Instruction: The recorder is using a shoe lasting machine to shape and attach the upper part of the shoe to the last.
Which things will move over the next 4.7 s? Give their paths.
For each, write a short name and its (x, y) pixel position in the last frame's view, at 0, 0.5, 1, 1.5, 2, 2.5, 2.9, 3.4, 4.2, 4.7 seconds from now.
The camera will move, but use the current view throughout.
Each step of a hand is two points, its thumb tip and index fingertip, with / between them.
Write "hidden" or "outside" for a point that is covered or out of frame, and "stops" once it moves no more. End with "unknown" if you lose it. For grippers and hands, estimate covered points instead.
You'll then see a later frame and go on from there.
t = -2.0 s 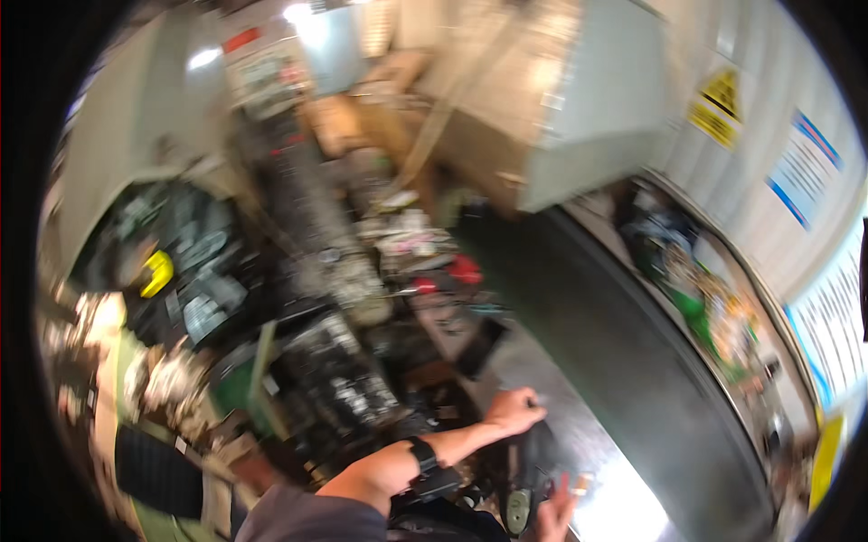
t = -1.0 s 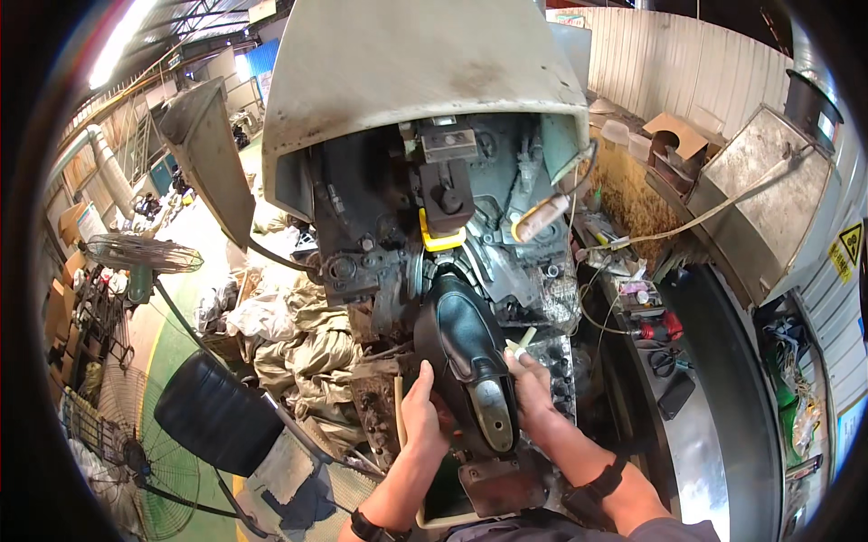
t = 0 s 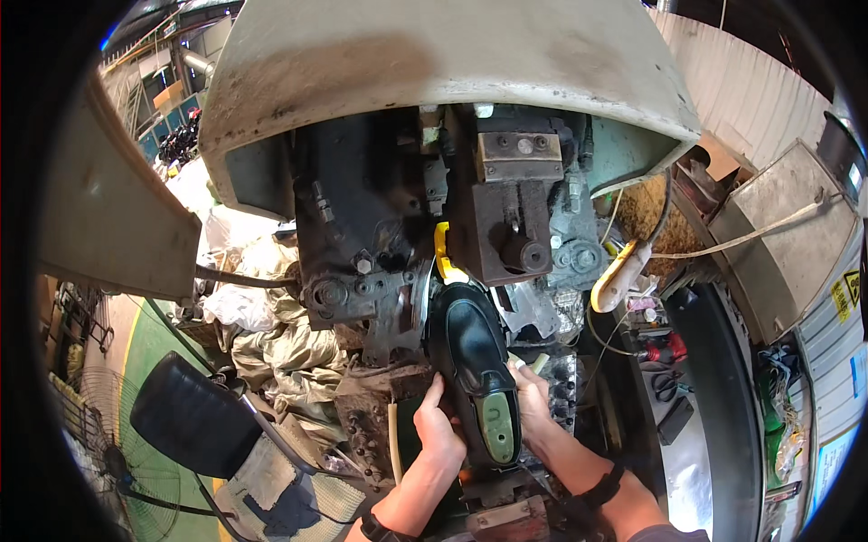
left hand: (439, 375)/(455, 372) (433, 372)/(446, 374) (440, 367)/(460, 363) (438, 367)/(456, 372) (434, 366)/(447, 375) (432, 365)/(449, 368) (435, 383)/(469, 376) (438, 378)/(473, 371) (512, 411)/(438, 378) (498, 406)/(435, 375)
right hand: (508, 362)/(501, 358) (505, 359)/(509, 348) (510, 356)/(501, 352) (509, 362)/(514, 353) (502, 361)/(505, 352) (513, 355)/(497, 355) (505, 370)/(460, 391) (514, 371)/(481, 378) (527, 422)/(538, 407) (527, 422)/(534, 406)

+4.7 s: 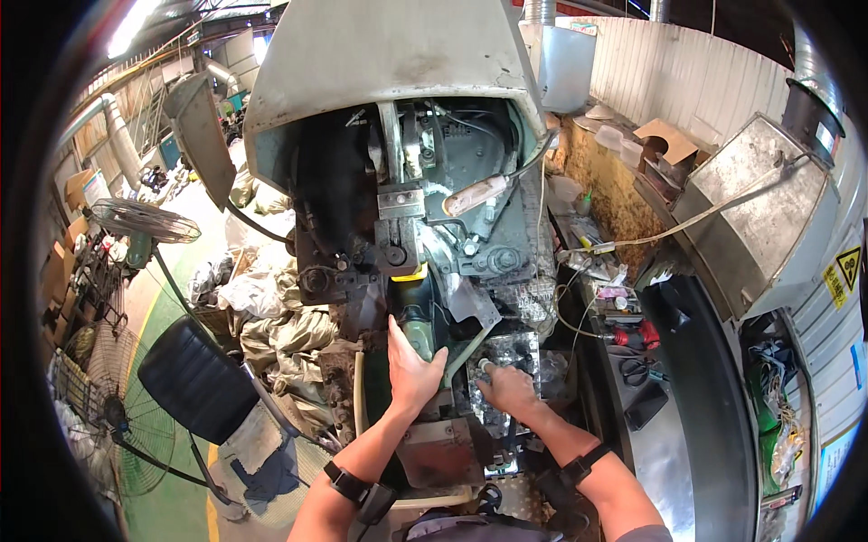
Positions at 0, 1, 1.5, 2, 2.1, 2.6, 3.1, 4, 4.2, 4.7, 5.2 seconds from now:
black leather shoe on a green last: (414, 312) (415, 316) (415, 316) (415, 317) (416, 316) (416, 318) (407, 316) (458, 444) (554, 464) (681, 502) hidden
left hand: (442, 352)/(389, 317) (444, 352)/(390, 318) (443, 353)/(390, 318) (441, 353)/(387, 316) (442, 352)/(385, 315) (441, 353)/(394, 312) (380, 373)/(373, 362) (486, 416)/(486, 391) (523, 379)/(533, 383) (636, 436)/(630, 447) (614, 457)/(611, 450)
right hand: (479, 382)/(488, 370) (481, 375)/(490, 365) (482, 374)/(491, 367) (483, 372)/(491, 365) (483, 371)/(491, 364) (486, 370)/(490, 360) (395, 360)/(446, 304) (493, 511)/(539, 452) (525, 535)/(585, 480) (639, 527)/(669, 509) unknown

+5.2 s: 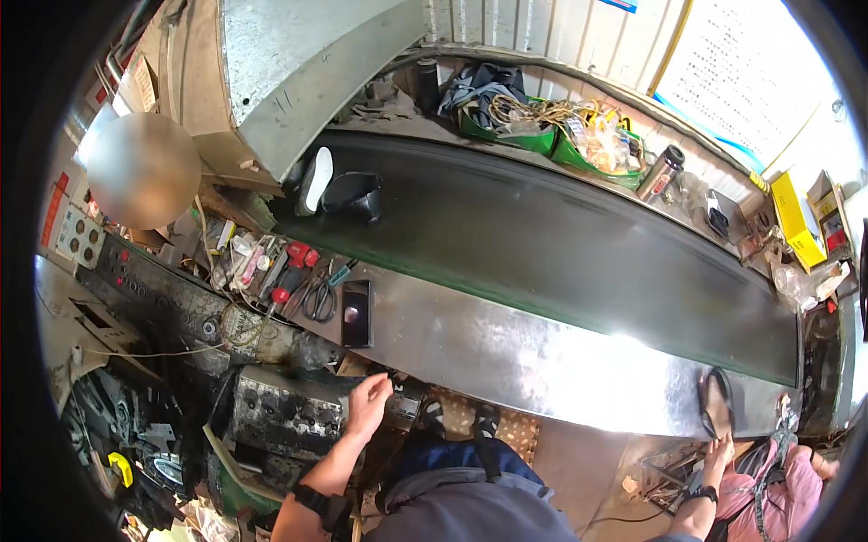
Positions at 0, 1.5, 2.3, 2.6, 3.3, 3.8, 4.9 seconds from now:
black leather shoe on a green last: (716, 402) (741, 403) (741, 403) (741, 403) (741, 403) hidden hidden
green shoe last with white insole, marked 3: (315, 180) (361, 208) (484, 364) (495, 385) (507, 413) (458, 447) (231, 492)
black leather shoe upper: (353, 196) (563, 350) (536, 387) (481, 359) (491, 384) (454, 388) (247, 418)
left hand: (390, 384)/(387, 376) (341, 240)/(340, 213) (482, 318)/(497, 330) (472, 303)/(473, 309) (489, 330)/(465, 319) (392, 347)/(380, 345) (198, 507)/(203, 503)
right hand: (730, 430)/(727, 433) (581, 384)/(589, 375) (551, 421)/(559, 406) (491, 431)/(491, 413) (493, 436)/(521, 402) (455, 402)/(464, 382) (194, 473)/(194, 462)

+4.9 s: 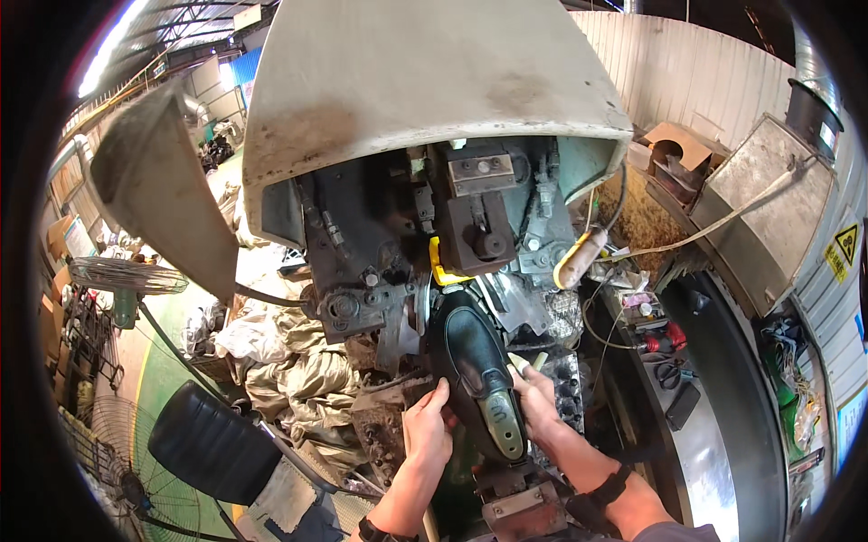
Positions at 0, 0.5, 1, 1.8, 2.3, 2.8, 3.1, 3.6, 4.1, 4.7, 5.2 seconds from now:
green shoe last with white insole, marked 3: (499, 413) (541, 438) (547, 428) (501, 415) (497, 407) (495, 411) (494, 411) (497, 412) (495, 415) (494, 407) (494, 407)
black leather shoe upper: (471, 358) (492, 366) (526, 392) (473, 352) (469, 348) (470, 353) (469, 354) (471, 348) (468, 349) (469, 341) (469, 341)
left hand: (442, 384)/(451, 387) (471, 411)/(458, 399) (509, 405)/(509, 377) (448, 380)/(460, 380) (443, 375)/(455, 374) (440, 377)/(451, 374) (438, 374)/(450, 373) (439, 384)/(463, 380) (440, 386)/(462, 383) (379, 470)/(385, 479) (382, 433)/(367, 421)
right hand: (507, 368)/(503, 358) (526, 385)/(514, 370) (527, 402)/(504, 398) (509, 372)/(504, 362) (504, 365)/(500, 356) (501, 364)/(503, 349) (504, 360)/(506, 349) (513, 370)/(485, 387) (510, 377)/(485, 387) (570, 402)/(567, 399) (554, 396)/(553, 389)

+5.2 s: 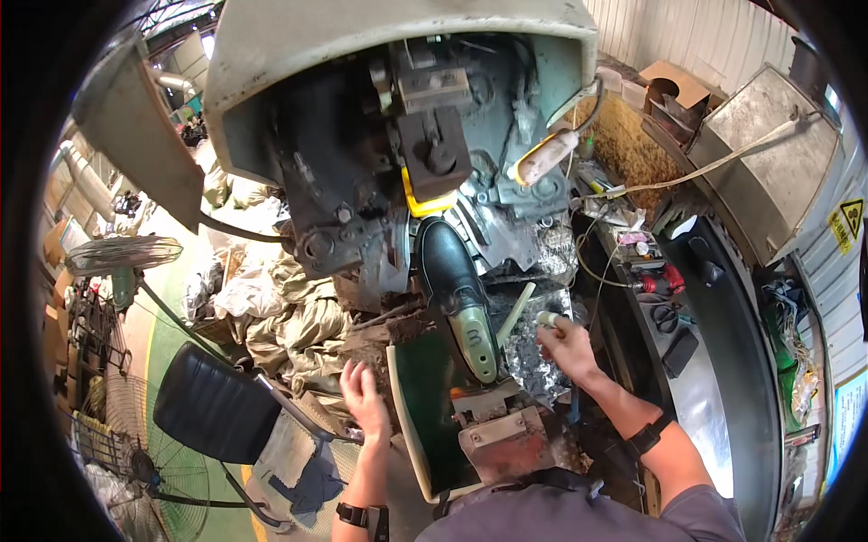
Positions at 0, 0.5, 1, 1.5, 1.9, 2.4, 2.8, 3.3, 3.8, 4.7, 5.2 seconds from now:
green shoe last with white insole, marked 3: (472, 339) (461, 323) (458, 329) (463, 328) (465, 332) (468, 333) (469, 334) (462, 315) (458, 336) (691, 457) (744, 497)
black leather shoe upper: (448, 271) (440, 281) (437, 289) (442, 284) (442, 289) (448, 287) (450, 288) (449, 285) (441, 291) (669, 405) (744, 483)
left hand: (366, 374)/(351, 363) (493, 335)/(423, 301) (484, 339)/(420, 308) (485, 335)/(420, 306) (488, 337)/(423, 307) (491, 336)/(424, 305) (494, 336)/(430, 301) (472, 306)/(433, 310) (404, 360)/(416, 353) (605, 342)/(604, 343) (642, 473)/(635, 471)
right hand: (539, 332)/(539, 325) (523, 348)/(530, 336) (515, 349)/(520, 339) (519, 345)/(520, 330) (523, 345)/(525, 334) (527, 342)/(527, 329) (530, 340)/(532, 329) (536, 337)/(536, 329) (447, 352)/(490, 283) (627, 475)/(674, 437) (731, 499)/(730, 494)

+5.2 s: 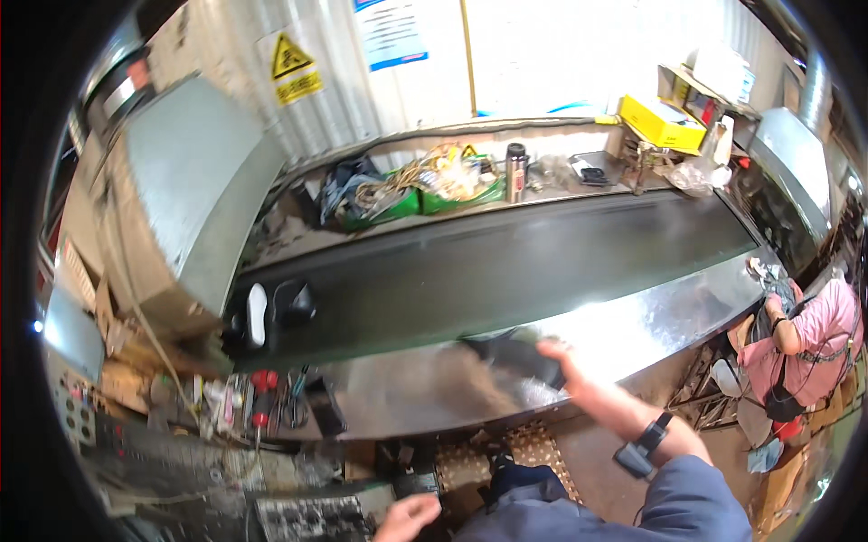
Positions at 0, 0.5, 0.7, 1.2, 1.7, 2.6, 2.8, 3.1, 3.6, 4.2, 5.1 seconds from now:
green shoe last with white insole, marked 3: (532, 355) (639, 233) stops
black leather shoe upper: (510, 354) (639, 236) stops
green shoe last with white insole: (256, 313) (256, 313) (256, 313) (256, 313) (256, 313) hidden hidden hidden (435, 355) (467, 381) hidden
black leather shoe upper: (294, 304) (294, 304) (294, 304) (294, 304) (303, 298) (452, 321) (461, 324) (474, 329) (530, 319) (474, 391) (453, 366)
left hand: (433, 506)/(436, 501) (425, 502)/(427, 505) (436, 460)/(438, 465) (422, 420)/(427, 429) (338, 319)/(324, 304) (288, 331)/(270, 327) (291, 339)/(274, 335) (306, 342)/(294, 323) (450, 395)/(463, 374) (438, 347)/(449, 355) (441, 353)/(431, 356)
right hand: (540, 348)/(537, 339) (512, 345)/(510, 340) (501, 412)/(493, 393) (507, 421)/(514, 397) (503, 404)/(530, 363) (470, 343)/(464, 343) (471, 353)/(483, 339) (496, 367)/(503, 348) (570, 353)/(551, 346) (493, 450)/(497, 415) (491, 433)/(503, 392)

